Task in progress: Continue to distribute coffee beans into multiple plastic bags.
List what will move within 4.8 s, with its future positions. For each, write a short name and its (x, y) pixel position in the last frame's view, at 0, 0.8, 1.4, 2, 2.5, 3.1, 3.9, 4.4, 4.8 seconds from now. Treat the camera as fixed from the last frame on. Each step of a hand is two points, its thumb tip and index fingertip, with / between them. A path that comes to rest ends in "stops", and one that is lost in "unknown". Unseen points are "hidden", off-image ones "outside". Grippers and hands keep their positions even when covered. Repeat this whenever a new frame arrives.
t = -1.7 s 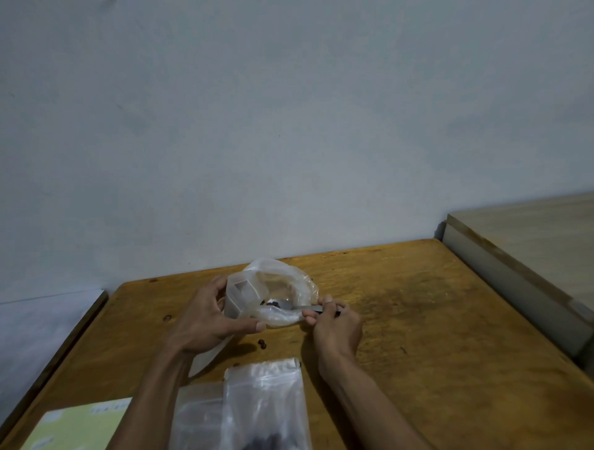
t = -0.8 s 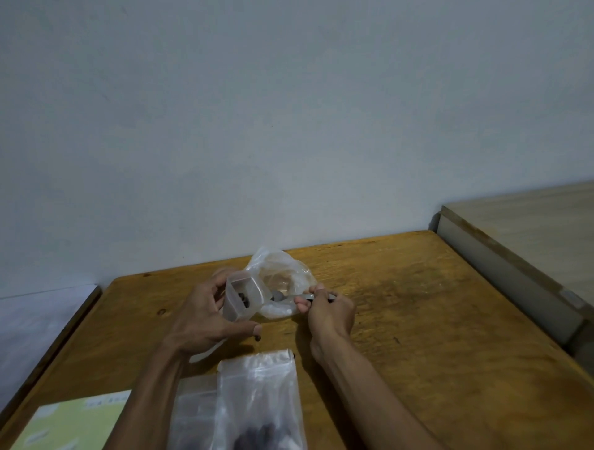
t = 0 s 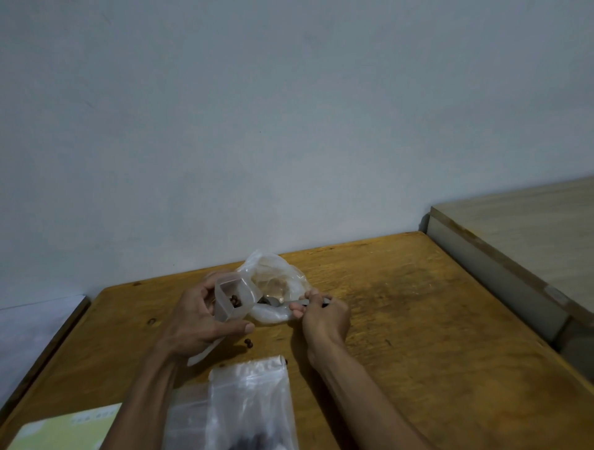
metal spoon: (291, 302) (300, 301) (300, 297) (301, 291) (297, 290) (298, 296) (294, 302) (298, 291) (313, 261)
zip bag of coffee beans: (226, 311) (221, 319) (223, 324) (222, 321) (222, 316) (227, 308) (225, 309) (225, 312) (233, 290)
left hand: (250, 336)/(243, 281) (249, 346)/(237, 289) (251, 349)/(241, 291) (253, 341)/(241, 291) (252, 331)/(232, 285) (258, 325)/(244, 276) (252, 331)/(243, 278) (251, 335)/(239, 286) (269, 296)/(234, 264)
right hand: (311, 293)/(306, 295) (323, 284)/(317, 289) (323, 287)/(319, 290) (321, 282)/(316, 282) (321, 281)/(316, 282) (320, 284)/(310, 288) (318, 294)/(310, 293) (324, 281)/(316, 284) (343, 250)/(334, 255)

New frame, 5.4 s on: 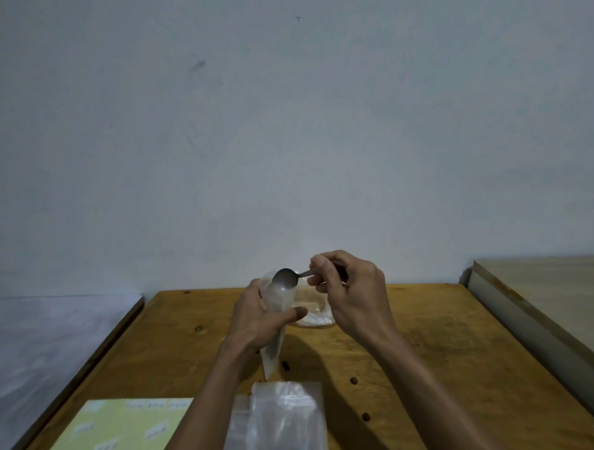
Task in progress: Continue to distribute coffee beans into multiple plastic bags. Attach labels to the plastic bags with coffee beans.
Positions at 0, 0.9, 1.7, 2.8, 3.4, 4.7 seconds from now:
metal spoon: (307, 274) (375, 316) stops
zip bag of coffee beans: (275, 320) (260, 319) (255, 336) (89, 403) (9, 412) (101, 389)
small white label: hidden hidden hidden hidden (129, 435) (110, 358)
left hand: (305, 310)/(277, 282) (288, 303)/(253, 274) (272, 331)/(236, 292) (33, 361)/(55, 370) outside (87, 362)/(80, 359)
right hand: (319, 255)/(311, 263) (379, 323)/(381, 326) (277, 284)/(273, 297) (95, 341)/(90, 354) (99, 439)/(119, 439) (88, 355)/(107, 344)

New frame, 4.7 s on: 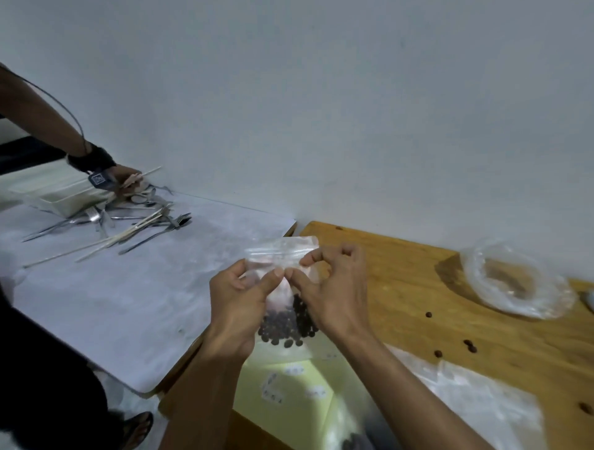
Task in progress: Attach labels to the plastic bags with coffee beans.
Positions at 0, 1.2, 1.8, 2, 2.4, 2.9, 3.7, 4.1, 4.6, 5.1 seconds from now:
zip bag of coffee beans: (286, 299) (339, 246) (334, 246) stops
zip bag of coffee beans: (478, 413) (478, 413) outside outside (444, 317) (250, 275) (196, 294) (191, 297) (311, 309) (347, 308)
small white label: (284, 272) (339, 234) stops
small white label: hidden hidden hidden hidden hidden hidden hidden (234, 339) (306, 271) (345, 269)
left hand: (282, 273)/(277, 268) (336, 253)/(324, 238) (444, 423)/(418, 372) (441, 383)/(421, 354) (420, 264)/(414, 272) (224, 224)/(227, 238) (171, 244)/(173, 247) (167, 246)/(167, 254) (295, 247)/(298, 264) (339, 265)/(331, 252)
right hand: (287, 267)/(302, 262) (354, 257)/(361, 248) (449, 410)/(448, 386) (458, 370)/(461, 363) (455, 265)/(460, 251) (292, 309)/(297, 291) (245, 334)/(249, 328) (240, 332)/(243, 338) (310, 267)/(319, 252) (341, 262)/(365, 257)

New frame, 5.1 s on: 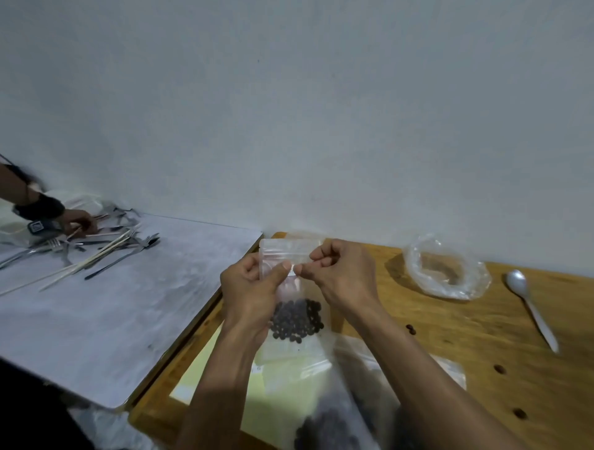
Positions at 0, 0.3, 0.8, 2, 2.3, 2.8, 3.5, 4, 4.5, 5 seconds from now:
zip bag of coffee beans: (293, 302) (300, 289) (347, 250) (345, 255) stops
zip bag of coffee beans: (325, 413) (325, 413) (325, 413) (321, 425) (289, 335) (234, 305) (271, 326) (276, 324) (279, 299) (319, 249)
small white label: (292, 270) (302, 258) (352, 236) (346, 248) stops
small white label: hidden hidden hidden hidden hidden hidden (265, 292) (275, 288) (284, 265) (329, 230)
left hand: (290, 267)/(283, 257) (293, 250)/(281, 240) (344, 266)/(331, 242) (309, 354)/(300, 345) (279, 290)/(281, 282) (217, 264)/(216, 265) (256, 269)/(260, 275) (276, 285)/(268, 268) (277, 261)/(258, 247) (313, 251)/(301, 233)
right hand: (291, 264)/(312, 259) (305, 265)/(326, 258) (347, 251)/(359, 245) (321, 351)/(328, 348) (305, 279)/(311, 291) (281, 344)/(291, 343) (266, 288)/(277, 289) (272, 281)/(295, 278) (292, 303)/(296, 273) (320, 247)/(333, 236)

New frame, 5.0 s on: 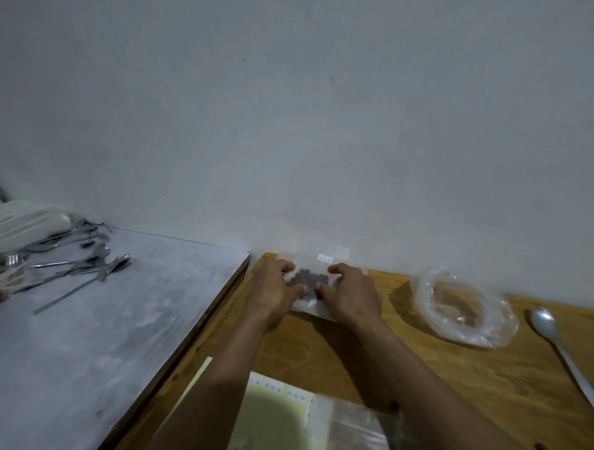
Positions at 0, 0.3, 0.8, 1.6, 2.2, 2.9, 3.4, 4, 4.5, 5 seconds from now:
zip bag of coffee beans: outside outside outside outside (251, 414) (172, 392) (234, 430) (258, 405) (303, 334) (320, 278)
small white label: (325, 258) (323, 267) (323, 272) (323, 272) (323, 272) (323, 272) (323, 272) (323, 272) hidden hidden
small white label: hidden hidden hidden hidden hidden (232, 443) (237, 344) (256, 335) (299, 291) (321, 252)
left hand: (306, 285)/(292, 261) (307, 288)/(294, 270) (334, 332)/(318, 310) (422, 381)/(411, 376) (219, 301)/(226, 309) (150, 316)/(156, 320) (225, 325)/(232, 331) (253, 336)/(238, 322) (304, 321)/(268, 300) (316, 280)/(301, 256)
right hand: (314, 279)/(329, 265) (315, 284)/(328, 274) (353, 341)/(362, 321) (475, 380)/(474, 372) (305, 348)/(303, 367) (244, 436)/outside (246, 350)/(254, 334) (259, 343)/(282, 335) (301, 345)/(323, 309) (316, 284)/(338, 261)

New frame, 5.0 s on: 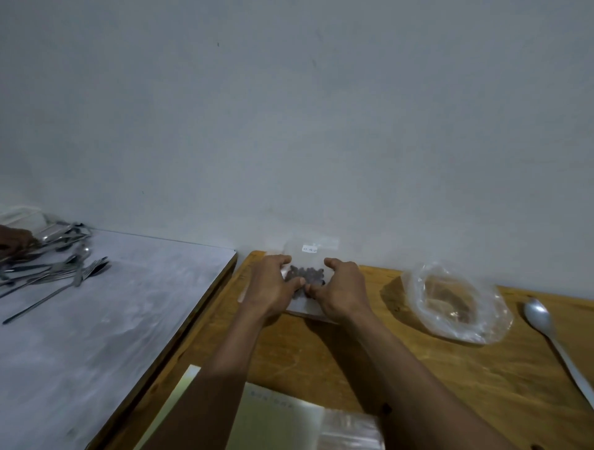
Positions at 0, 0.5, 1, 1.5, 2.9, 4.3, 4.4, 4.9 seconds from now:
zip bag of coffee beans: (351, 432) (351, 432) outside outside (129, 369) (264, 324) (288, 297) (305, 275)
small white label: (309, 249) (312, 260) (311, 262) (311, 262) (311, 262) hidden hidden hidden
small white label: (186, 411) (186, 411) (186, 411) (186, 411) (178, 408) (256, 295) (286, 272) (308, 250)
left hand: (304, 278)/(287, 253) (302, 273)/(290, 256) (335, 430)/(312, 376) (327, 408)/(312, 380) (95, 331)/(103, 342) (262, 304)/(233, 285) (283, 312)/(244, 277) (303, 282)/(283, 258)
right hand: (303, 282)/(327, 257) (312, 285)/(332, 262) (354, 435)/(360, 393) (366, 398)/(372, 374) (204, 389)/(204, 413) (286, 336)/(290, 313) (304, 311)/(312, 291) (311, 273)/(326, 259)

